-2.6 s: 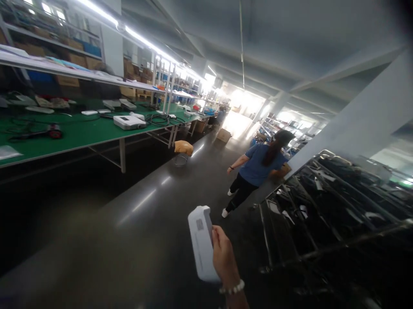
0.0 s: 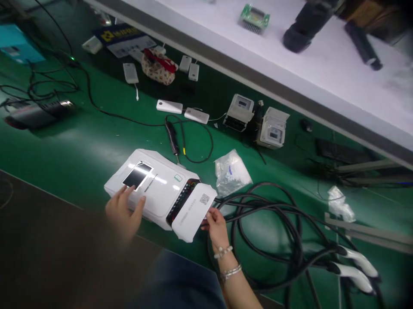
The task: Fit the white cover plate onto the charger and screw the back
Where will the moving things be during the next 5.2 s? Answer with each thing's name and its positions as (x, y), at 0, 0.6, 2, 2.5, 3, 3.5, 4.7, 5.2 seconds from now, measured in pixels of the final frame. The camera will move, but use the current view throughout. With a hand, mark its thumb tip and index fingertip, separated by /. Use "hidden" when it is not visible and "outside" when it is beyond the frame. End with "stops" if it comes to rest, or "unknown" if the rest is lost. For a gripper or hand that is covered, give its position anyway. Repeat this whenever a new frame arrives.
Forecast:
white cover plate with QR code: (194, 211) (190, 203) stops
left hand: (146, 198)/(136, 188) (151, 184)/(131, 173) (149, 185)/(128, 176) unknown
right hand: (207, 212)/(206, 212) (201, 203)/(200, 203) (198, 205)/(198, 205) stops

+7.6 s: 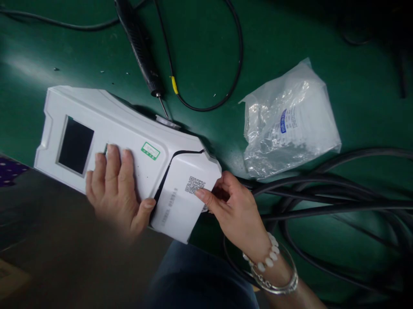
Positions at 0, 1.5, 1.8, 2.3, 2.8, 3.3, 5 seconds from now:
white cover plate with QR code: (184, 194) (172, 196) (171, 198) (157, 201) (160, 202) (162, 199) (181, 209)
white and grey charger with screen: (123, 156) (124, 163) (121, 162) (117, 161) (115, 164) (110, 163) (117, 167)
left hand: (156, 199)/(127, 154) (168, 225)/(123, 164) (179, 236)/(113, 196) (175, 234)/(108, 205) (181, 226)/(110, 193) (187, 225)/(110, 192) (191, 253)/(110, 233)
right hand: (201, 193)/(209, 187) (182, 194)/(199, 196) (192, 199)/(210, 175) (181, 200)/(141, 152) (184, 143)/(179, 118) (170, 133)/(167, 130) (203, 219)/(202, 210)

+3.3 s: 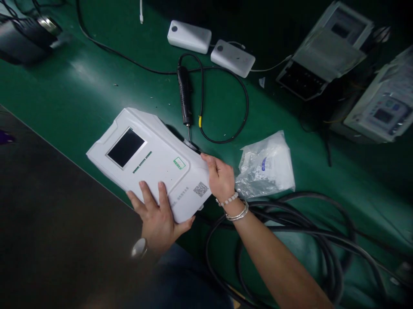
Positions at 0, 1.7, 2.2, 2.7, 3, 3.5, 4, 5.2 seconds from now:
white cover plate with QR code: (190, 196) (194, 205) (188, 220) (154, 248) (170, 225) (161, 237) (168, 219) (180, 198)
white and grey charger with screen: (150, 165) (158, 181) (141, 197) (113, 219) (107, 208) (112, 198) (122, 183) (132, 164)
left hand: (195, 218)/(162, 185) (194, 237)/(154, 210) unknown
right hand: (208, 161)/(201, 156) (207, 215)/(204, 211) (186, 223)/(190, 223) (151, 245)/(155, 246) (179, 236)/(180, 235) (177, 211)/(195, 189) (179, 194)/(198, 174) (193, 189)/(207, 166)

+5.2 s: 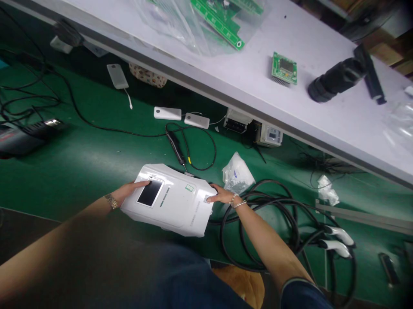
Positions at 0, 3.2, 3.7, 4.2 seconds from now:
white and grey charger with screen: (169, 201) (169, 237) (160, 250) (164, 267)
left hand: (150, 183)/(150, 186) (115, 258)/(120, 229) (109, 267)/(108, 250) outside/(105, 271)
right hand: (208, 201)/(208, 187) (221, 236)/(220, 220) (215, 247)/(216, 241) (218, 250)/(220, 248)

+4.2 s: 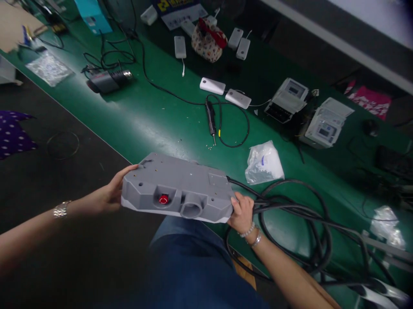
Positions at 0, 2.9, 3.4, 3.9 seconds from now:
white and grey charger with screen: (177, 189) (173, 194) (177, 194) (184, 174)
left hand: (126, 204)/(137, 166) (141, 194)/(140, 186) unknown
right hand: (226, 209)/(231, 200) (218, 220)/(216, 210) (218, 219)/(214, 210) (218, 200)/(212, 197)

